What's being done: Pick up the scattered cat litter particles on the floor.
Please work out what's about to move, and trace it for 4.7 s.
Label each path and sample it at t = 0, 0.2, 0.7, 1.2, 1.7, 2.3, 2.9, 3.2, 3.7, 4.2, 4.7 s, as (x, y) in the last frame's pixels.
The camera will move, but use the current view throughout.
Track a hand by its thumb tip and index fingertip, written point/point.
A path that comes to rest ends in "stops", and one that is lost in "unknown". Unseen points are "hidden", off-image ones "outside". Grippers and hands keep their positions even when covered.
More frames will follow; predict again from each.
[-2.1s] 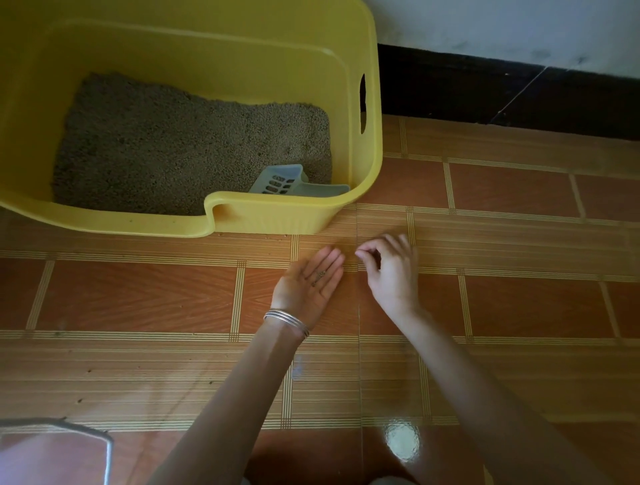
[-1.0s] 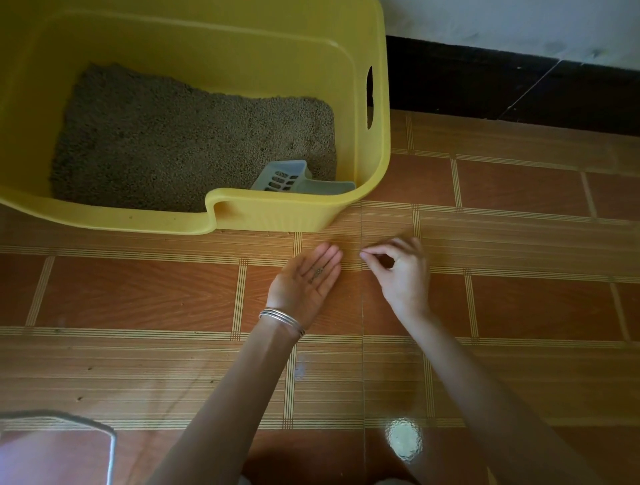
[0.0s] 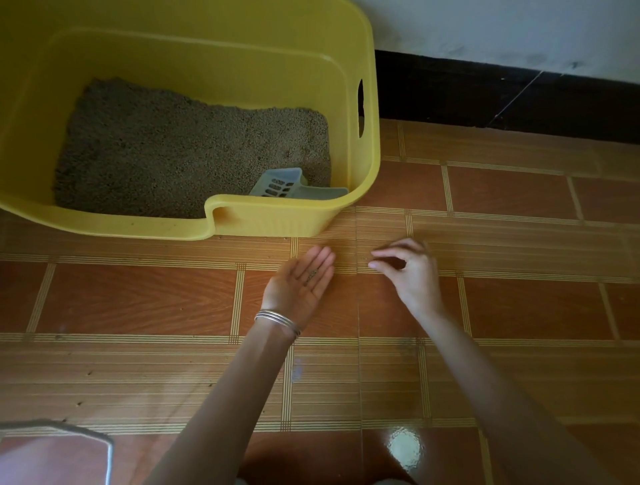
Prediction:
small bunch of gray cat litter particles: (311, 273) (312, 275) (337, 282) (315, 277) (334, 285) (317, 280) (333, 280) (330, 280) (310, 271) (313, 275) (316, 273)
left hand: (301, 260)/(328, 251) (302, 260)/(329, 253) (327, 263)/(355, 260) (304, 262)/(333, 256) (324, 266)/(352, 262) (306, 265)/(334, 259) (322, 264)/(350, 259) (319, 263)/(345, 259) (298, 258)/(326, 250) (299, 262)/(327, 254) (303, 259)/(331, 251)
right hand: (368, 265)/(372, 254) (367, 262)/(371, 261) (365, 258)/(356, 254) (371, 264)/(376, 258) (354, 266)/(350, 263) (363, 258)/(367, 262) (360, 258)/(362, 255) (344, 266)/(349, 262) (364, 261)/(367, 251) (359, 254)/(361, 259) (357, 251)/(359, 244)

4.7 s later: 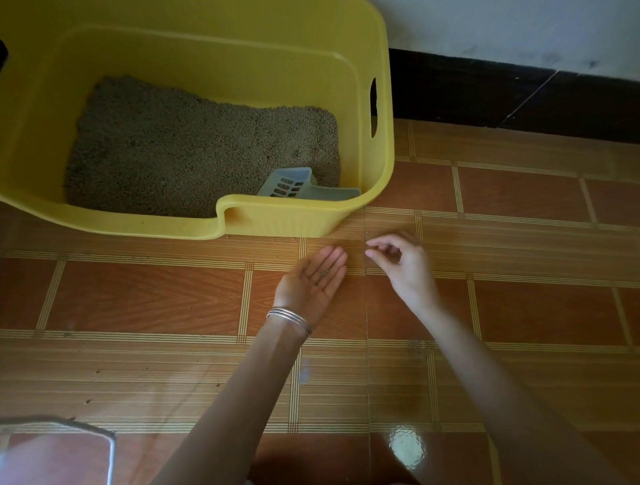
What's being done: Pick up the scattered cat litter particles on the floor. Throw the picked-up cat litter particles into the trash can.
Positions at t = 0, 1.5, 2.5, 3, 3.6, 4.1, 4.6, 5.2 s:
small bunch of gray cat litter particles: (325, 274) (322, 279) (566, 159) hidden hidden hidden hidden hidden
left hand: (312, 259)/(340, 252) (311, 264)/(339, 257) (534, 102)/(627, 104) unknown
right hand: (366, 252)/(368, 245) (364, 256)/(369, 258) outside unknown

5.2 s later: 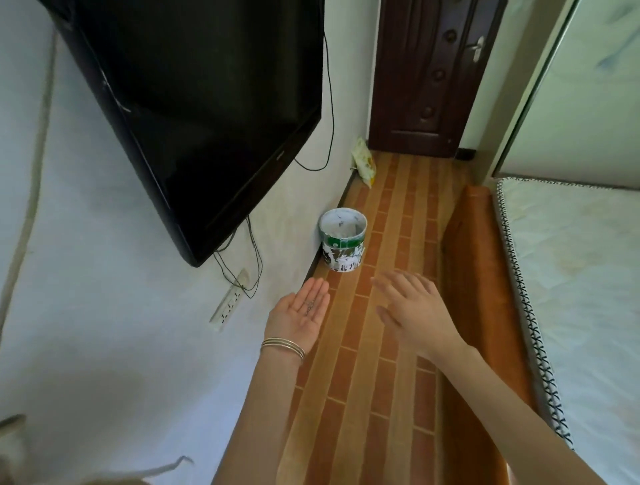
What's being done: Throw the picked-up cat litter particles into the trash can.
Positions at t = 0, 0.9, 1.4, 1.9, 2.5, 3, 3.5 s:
small bunch of gray cat litter particles: (309, 303) (381, 194) (372, 165) (359, 147) (354, 150) (345, 188) hidden
left hand: (303, 295)/(322, 285) (373, 189)/(386, 181) (369, 169)/(377, 162) (356, 140)/(360, 141) (350, 150)/(355, 144) (341, 186)/(344, 188) (342, 195)/(337, 200)
right hand: (379, 310)/(376, 284) (417, 198)/(411, 180) (405, 162)/(400, 151) (387, 136)/(381, 126) (370, 140)/(362, 136) (358, 167)/(351, 165) (357, 179)/(350, 177)

